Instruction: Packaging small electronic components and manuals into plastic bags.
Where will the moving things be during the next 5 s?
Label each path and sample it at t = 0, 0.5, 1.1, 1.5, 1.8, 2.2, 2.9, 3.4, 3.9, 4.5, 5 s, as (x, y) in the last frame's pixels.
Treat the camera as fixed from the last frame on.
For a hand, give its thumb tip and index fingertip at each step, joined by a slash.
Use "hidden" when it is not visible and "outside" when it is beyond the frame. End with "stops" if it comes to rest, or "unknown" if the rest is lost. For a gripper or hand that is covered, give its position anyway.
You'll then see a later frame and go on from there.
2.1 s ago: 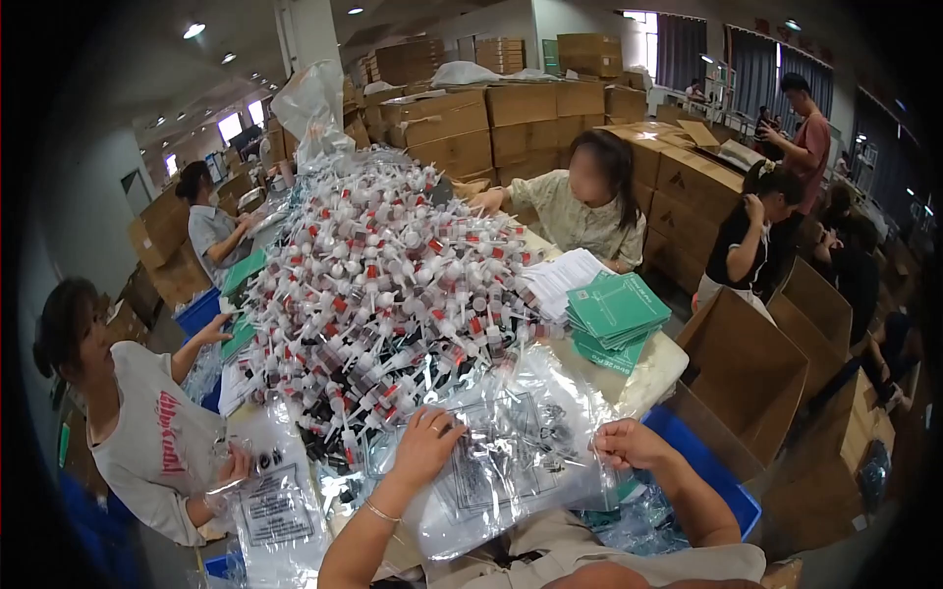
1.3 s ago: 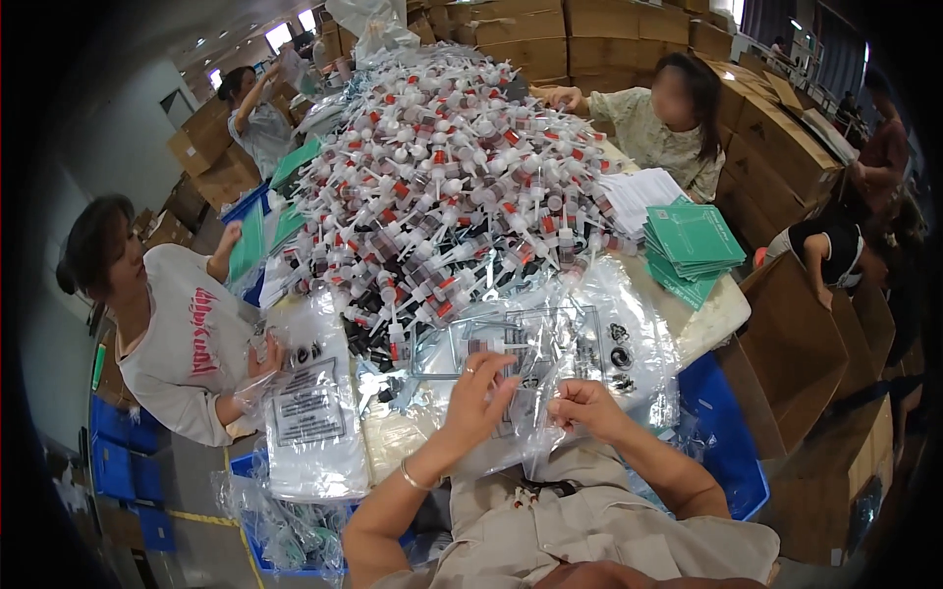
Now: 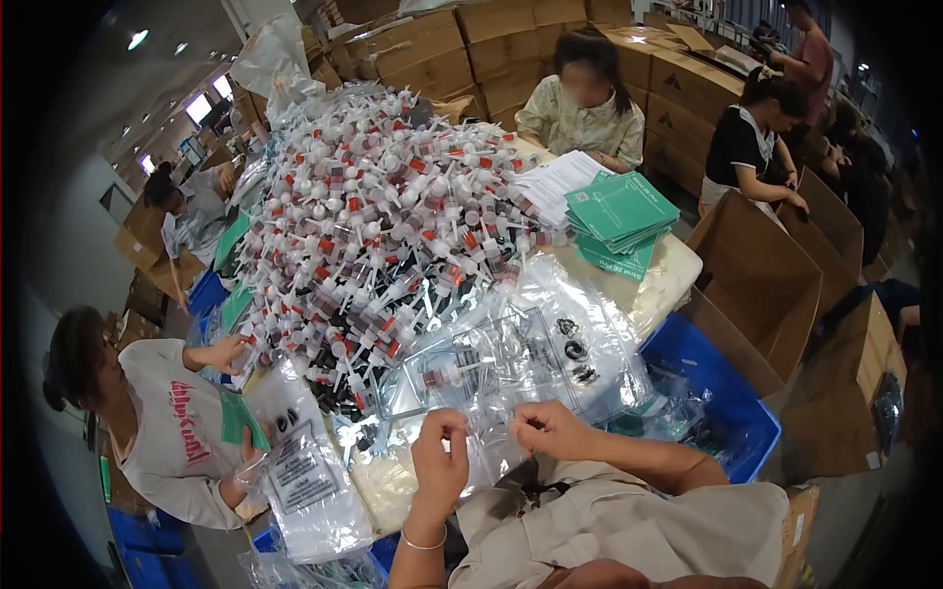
clear printed plastic bag: (498, 386) (486, 388) (510, 376) (512, 376) (515, 376) (565, 348) (561, 356) (566, 357) (571, 361) (574, 366) (523, 402)
green manual booklet: (622, 205) (622, 205) (622, 203) (623, 201) (598, 207) (516, 377) (515, 370) (517, 367) (517, 369) (501, 362) (435, 438)
white instruction sheet: hidden hidden hidden hidden hidden hidden (573, 197) (572, 196) (562, 166) (550, 114) (501, 314)
white instruction sheet: hidden hidden hidden hidden hidden hidden (572, 192) (572, 191) (561, 162) (548, 108) (500, 311)
left hand: (457, 426)/(457, 420) (396, 413)/(394, 368) (498, 413)/(521, 373) (508, 410)/(528, 374) (514, 382)/(527, 365) (501, 364)/(510, 361) (503, 374)/(514, 375) (502, 374)/(512, 372) (502, 368)/(513, 365) (483, 350)/(498, 343) (422, 427)/(435, 416)
right hand: (511, 430)/(525, 442) (562, 363)/(567, 365) (596, 239)/(621, 224) (604, 228)/(617, 224) (628, 224)/(626, 230) (569, 379)/(556, 372) (598, 171)/(604, 166) (600, 170)/(604, 163) (568, 113)/(569, 109) (599, 74)/(608, 76) (559, 320)/(552, 275)

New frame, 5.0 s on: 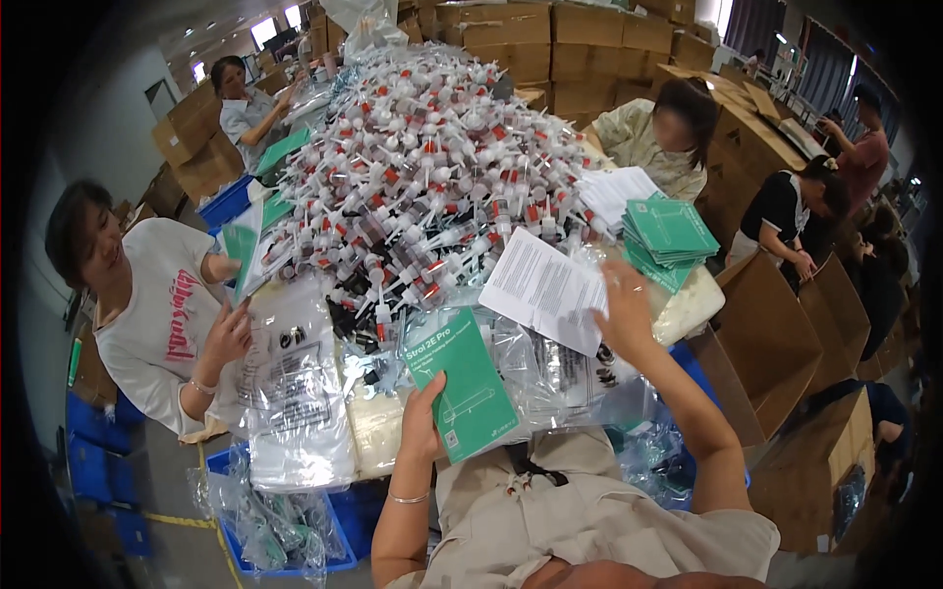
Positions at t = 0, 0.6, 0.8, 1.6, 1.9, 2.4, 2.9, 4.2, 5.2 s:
clear printed plastic bag: (545, 375) (520, 386) (521, 388) (546, 397) (545, 398) (548, 397) (549, 399) (566, 392) (579, 383)
green manual booklet: (460, 384) (432, 403) (444, 407) (474, 404) (472, 408) (478, 403) (476, 404) (453, 375) (479, 387)
white instruction sheet: (545, 289) (551, 300) (550, 295) (549, 308) (549, 306) (550, 307) (549, 310) (505, 369) (517, 370)
white instruction sheet: (545, 286) (551, 296) (550, 292) (552, 301) (552, 301) (553, 303) (553, 305) (555, 311) (567, 299)
left hand: (441, 375)/(455, 369) (406, 397)/(414, 385) (418, 399)/(426, 391) (451, 397)/(460, 393) (449, 399)/(457, 394) (455, 396)/(463, 390) (453, 398)/(461, 392) (431, 381)/(452, 382) (440, 390)/(456, 396)
right hand: (596, 310)/(604, 265) (552, 345)/(557, 324) (555, 342)/(556, 329) (562, 340)/(567, 339) (559, 346)/(554, 332) (548, 357)/(555, 331) (551, 346)/(556, 336) (483, 437)/(483, 426) (591, 280)/(593, 268)

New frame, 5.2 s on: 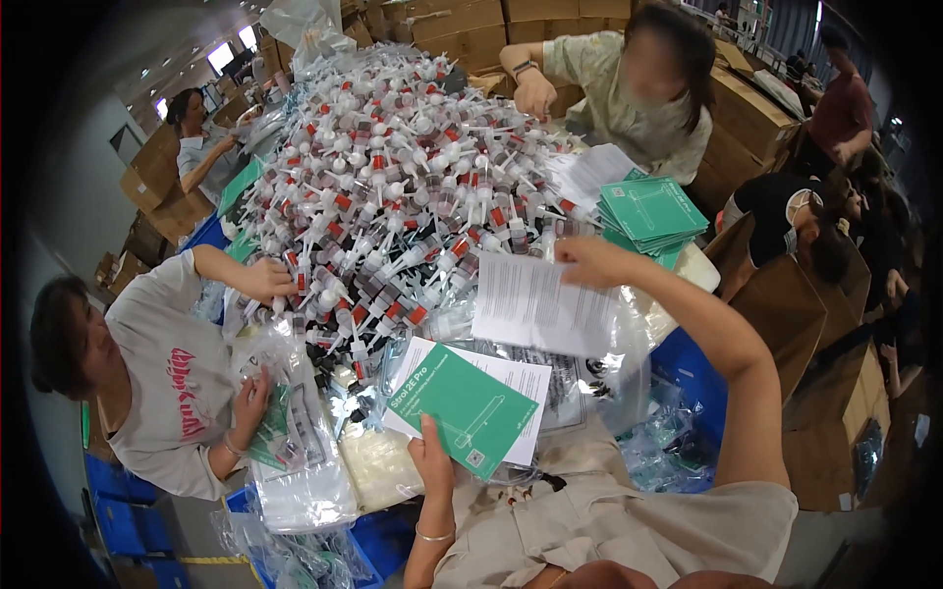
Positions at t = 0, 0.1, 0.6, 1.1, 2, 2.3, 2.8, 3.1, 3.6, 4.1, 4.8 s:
clear printed plastic bag: (567, 390) (553, 371) (538, 356) (547, 365) (553, 361) (516, 405) (531, 393) (537, 405) (537, 404) (534, 413) (525, 385)
green manual booklet: (464, 409) (461, 411) (464, 420) (462, 416) (483, 398) (622, 343) (643, 440) (658, 421) (643, 418) (555, 405) (514, 396)
white instruction sheet: (501, 386) (501, 388) (505, 396) (498, 389) (523, 375) (645, 313) (676, 418) (695, 393) (683, 404) (549, 378) (483, 410)
white instruction sheet: (542, 303) (549, 250) (598, 143) (585, 165) stops
left hand: (424, 419)/(442, 421) (421, 421)/(443, 431) (427, 433)/(447, 445) (437, 432)/(436, 425) (432, 416)/(451, 410) (501, 420)/(485, 387) (583, 428)/(606, 384) (598, 435)/(626, 388) (608, 446)/(635, 404) (617, 459)/(642, 413) (568, 422)/(571, 392)
right hand: (565, 280)/(566, 265) (583, 222)/(575, 210) (609, 112)/(608, 108) (588, 147)/(575, 127) (541, 426)/(532, 410) (672, 357)/(669, 332) (682, 441)/(678, 449) (698, 419)/(690, 431) (680, 430)/(675, 440) (615, 414)/(606, 410) (483, 391)/(467, 367)

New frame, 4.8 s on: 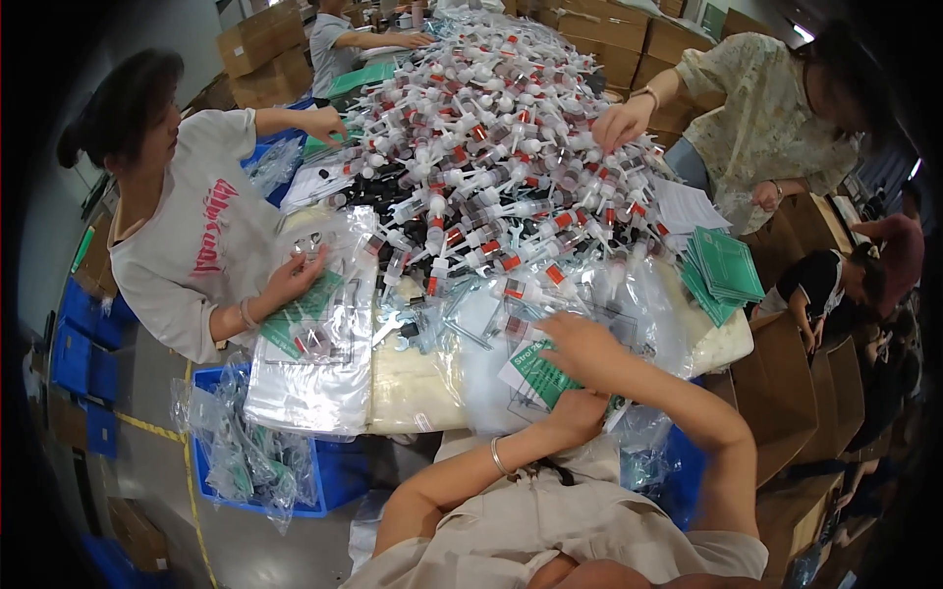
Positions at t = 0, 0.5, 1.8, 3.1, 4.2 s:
clear printed plastic bag: (567, 368) (575, 370) (586, 364) (594, 371) (593, 368)
green manual booklet: (553, 374) (565, 370) (568, 364) (564, 363) (580, 366)
white instruction sheet: (519, 377) (521, 371) (517, 368) (520, 357) hidden
small red-labelled squeeze bottle: (525, 330) (519, 270) hidden hidden hidden
left hand: (592, 417)/(604, 391) (597, 411)/(614, 367) (587, 395)/(602, 350) (583, 389)/(595, 343) (554, 371)/(554, 328)
right hand: (547, 352)/(541, 325) (524, 288)/(524, 275) (599, 256)/(599, 252) (592, 300)/(589, 278) (495, 325)/(495, 318)

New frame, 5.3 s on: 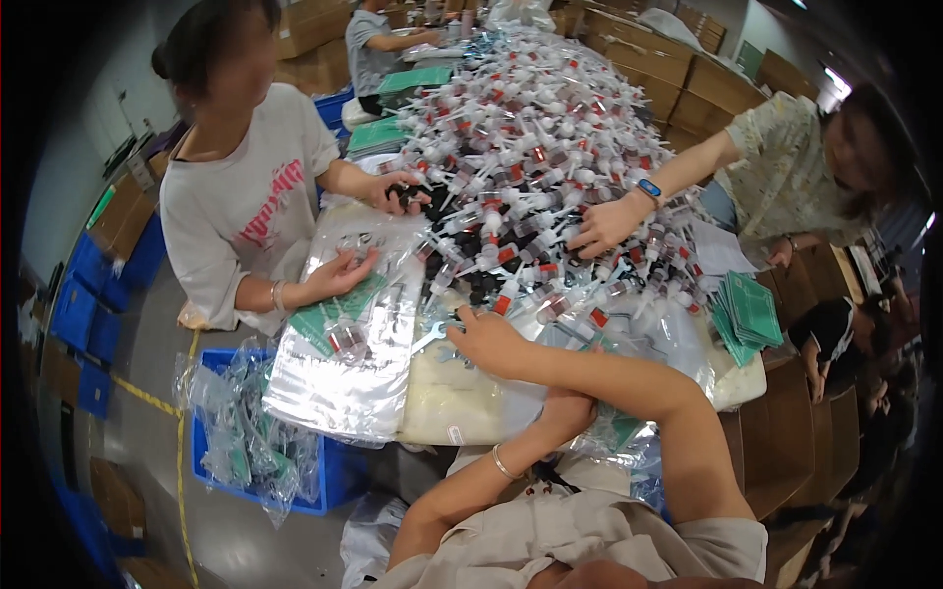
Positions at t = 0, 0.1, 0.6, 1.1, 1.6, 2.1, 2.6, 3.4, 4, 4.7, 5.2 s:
clear printed plastic bag: (619, 420) (618, 423) (616, 399) (616, 390) (618, 390) (620, 390) (614, 390) (618, 398) (609, 405) (706, 406) (755, 545)
green manual booklet: (616, 424) (616, 427) (610, 396) (610, 390) (612, 390) (614, 389) (610, 389) (614, 394) (628, 408) hidden hidden
black plastic knobs: (457, 322) (459, 315) (540, 273) (543, 253) (578, 251) (571, 250) (521, 242) (595, 269) hidden hidden hidden
left hand: (592, 392)/(599, 352) (588, 391)/(598, 348) (585, 393)/(593, 350) (587, 394)/(595, 352) (591, 393)/(598, 352) (586, 394)/(599, 351) (590, 397)/(599, 353) (580, 382)/(592, 343) (671, 340)/(716, 294) (807, 341)/(815, 270) (754, 403)/(778, 388)
right hand: (469, 346)/(463, 333) (468, 342)/(461, 329) (539, 261)/(524, 253) (541, 257)/(548, 252) (572, 247)/(579, 258) (555, 229)/(550, 233) (516, 244)/(519, 239) (578, 269)/(576, 279) (632, 374)/(621, 357) (836, 395)/(849, 383) (778, 535)/(780, 533)

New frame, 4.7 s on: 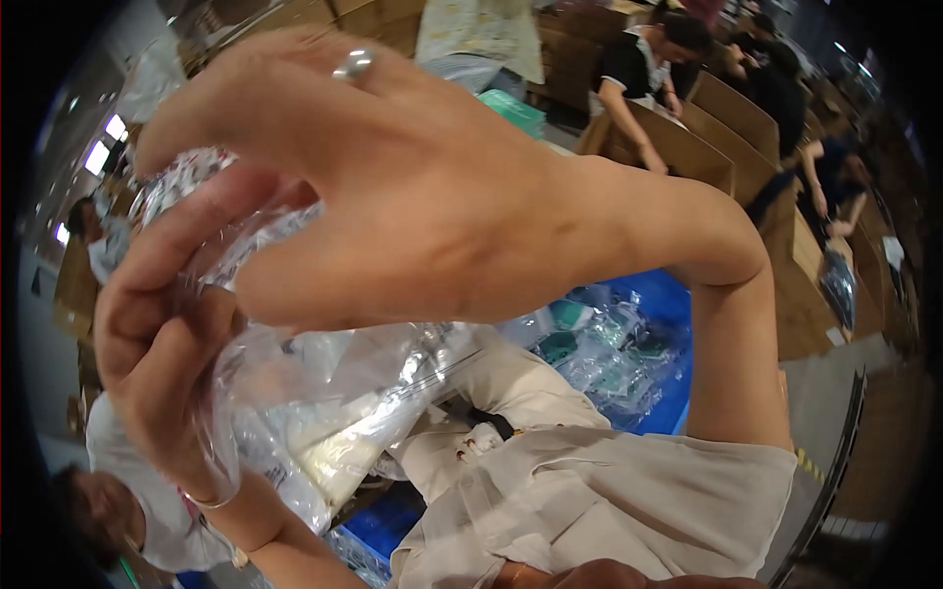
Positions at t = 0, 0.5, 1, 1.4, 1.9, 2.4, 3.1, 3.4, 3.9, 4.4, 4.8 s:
clear printed plastic bag: (317, 368) (677, 346) (641, 366) (609, 380) hidden hidden hidden hidden hidden hidden hidden
green manual booklet: hidden hidden (645, 358) (620, 393) hidden hidden hidden hidden hidden hidden hidden
clear printed plastic bag: hidden (426, 313) (426, 313) (426, 313) (426, 313) (436, 318) (414, 317) (407, 321) (429, 318) (439, 323) (431, 314)
left hand: (180, 319)/(201, 191) (423, 272)/(452, 217) (421, 339)/(437, 311) (430, 342)/(414, 330) (472, 317)/(462, 314) (457, 322)/(455, 319) (458, 331)/(437, 312) (437, 332)/(443, 325) (412, 330)/(409, 332) (391, 356)/(381, 310) (385, 366)/(375, 308)
right hand: (254, 296)/(248, 256) (693, 319)/(696, 312) (674, 378)/(674, 378) (637, 412)/(628, 393) (514, 324)/(504, 320) (508, 277)/(512, 288) (450, 320)/(458, 326) (445, 323)/(457, 329) (464, 324)/(482, 335) (509, 318)/(522, 319) (455, 331)/(449, 309)

